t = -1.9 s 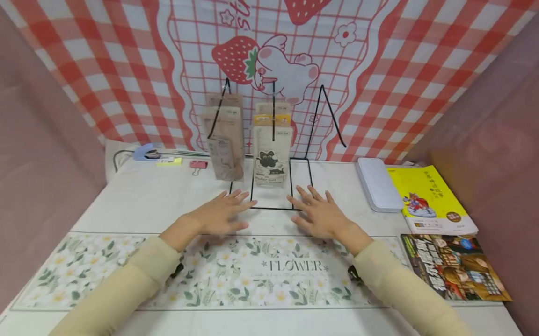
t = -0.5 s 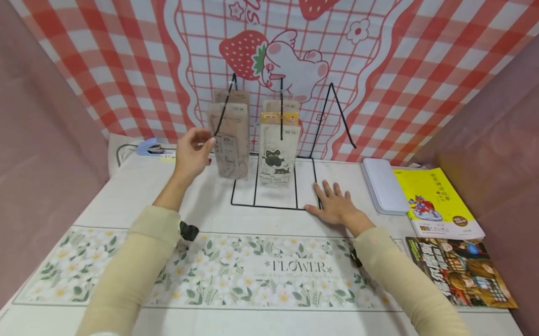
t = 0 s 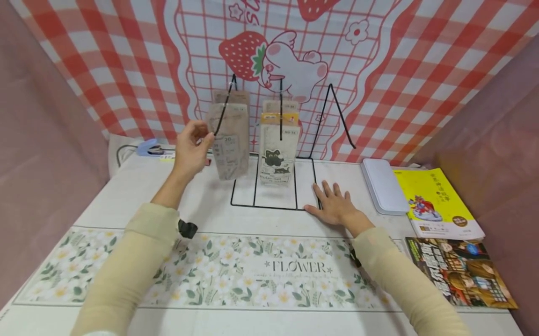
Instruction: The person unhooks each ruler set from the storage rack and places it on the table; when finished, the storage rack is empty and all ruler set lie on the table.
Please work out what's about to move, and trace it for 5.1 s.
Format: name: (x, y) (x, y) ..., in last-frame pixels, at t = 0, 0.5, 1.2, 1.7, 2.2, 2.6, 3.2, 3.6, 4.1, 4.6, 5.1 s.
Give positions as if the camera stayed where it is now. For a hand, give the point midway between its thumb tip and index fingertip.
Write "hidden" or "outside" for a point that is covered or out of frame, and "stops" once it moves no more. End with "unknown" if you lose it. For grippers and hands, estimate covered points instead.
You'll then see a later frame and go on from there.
pink ruler set packet: (229, 143) (228, 149) (213, 176) (160, 203) (125, 221) (123, 223) (135, 220) stops
black cat ruler set packet: hidden hidden (231, 133) (231, 133) (231, 133) (231, 133) (231, 133) (231, 133) (232, 134) (226, 147) (221, 165)
left hand: (212, 131) (208, 136) (196, 156) (149, 173) (115, 193) (111, 197) (122, 189) (186, 150) (215, 116) (211, 122) (204, 136)

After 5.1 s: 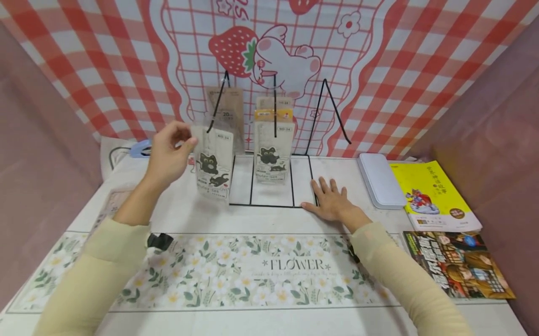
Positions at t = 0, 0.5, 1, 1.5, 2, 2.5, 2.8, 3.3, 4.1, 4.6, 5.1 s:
black cat ruler set packet: (214, 164) (197, 180) (163, 209) (160, 221) (157, 224) (165, 227) stops
pink ruler set packet: (227, 112) (227, 112) (227, 112) (227, 112) (227, 112) (227, 112) (227, 112) (233, 122) (229, 143) (238, 162) hidden
left hand: (195, 135) (177, 150) (155, 169) (151, 191) (145, 195) (156, 170) (179, 125) (210, 95) (202, 112) (198, 133) (190, 144)

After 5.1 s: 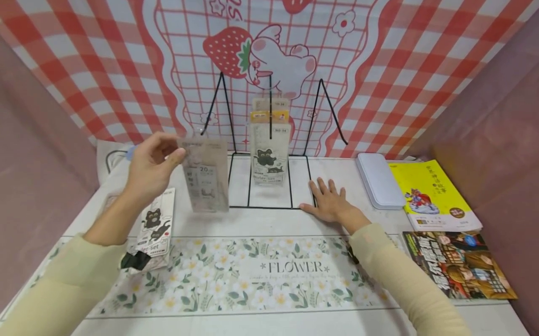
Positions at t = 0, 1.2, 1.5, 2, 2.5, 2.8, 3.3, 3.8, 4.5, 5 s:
pink ruler set packet: (206, 175) (195, 218) (196, 225) (199, 232) stops
black cat ruler set packet: (269, 154) (269, 154) (269, 154) (269, 154) (269, 154) (269, 154) (270, 157) (269, 157) (270, 163) (272, 175)
left hand: (185, 147) (186, 186) (187, 189) (182, 189) (212, 156) (238, 140) (253, 126) (255, 126) (257, 132) (256, 145)

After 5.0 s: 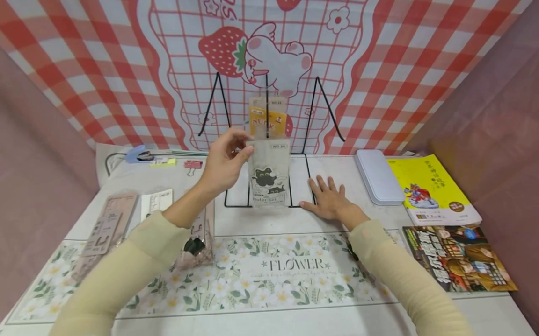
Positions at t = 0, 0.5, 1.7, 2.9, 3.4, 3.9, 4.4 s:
black cat ruler set packet: (269, 174) (266, 179) (238, 256) (237, 262) stops
orange duck ruler set packet: (268, 124) (268, 124) (268, 124) (268, 124) (272, 138) (270, 141) (272, 162)
left hand: (253, 144) (246, 150) (232, 213) (246, 144) (253, 113) (255, 117) (255, 138)

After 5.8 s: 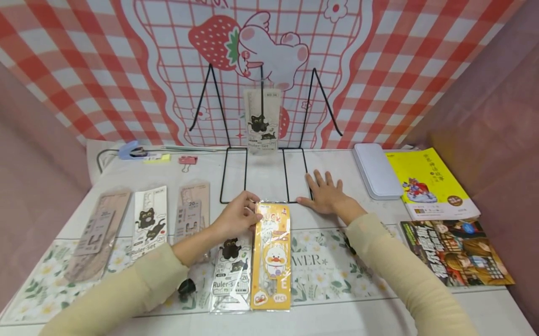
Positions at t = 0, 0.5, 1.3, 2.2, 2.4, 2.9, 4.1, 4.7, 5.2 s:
black cat ruler set packet: (263, 120) (263, 120) (263, 120) (264, 121) (264, 121) (263, 134) (269, 182) (306, 244) (311, 258)
left hand: (261, 207) (252, 211) (244, 133) (251, 92) (252, 95) (252, 110) (253, 157) (289, 202) (291, 213)

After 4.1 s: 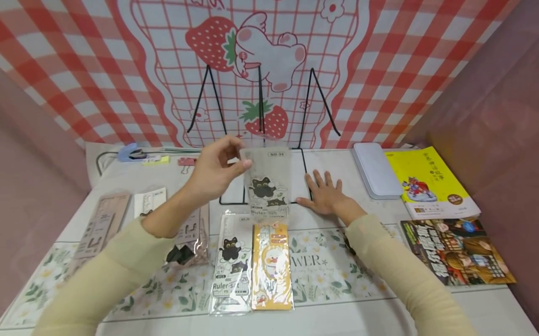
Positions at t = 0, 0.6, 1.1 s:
black cat ruler set packet: (267, 182) (305, 244) (311, 258)
left hand: (251, 158) (288, 203) (291, 213)

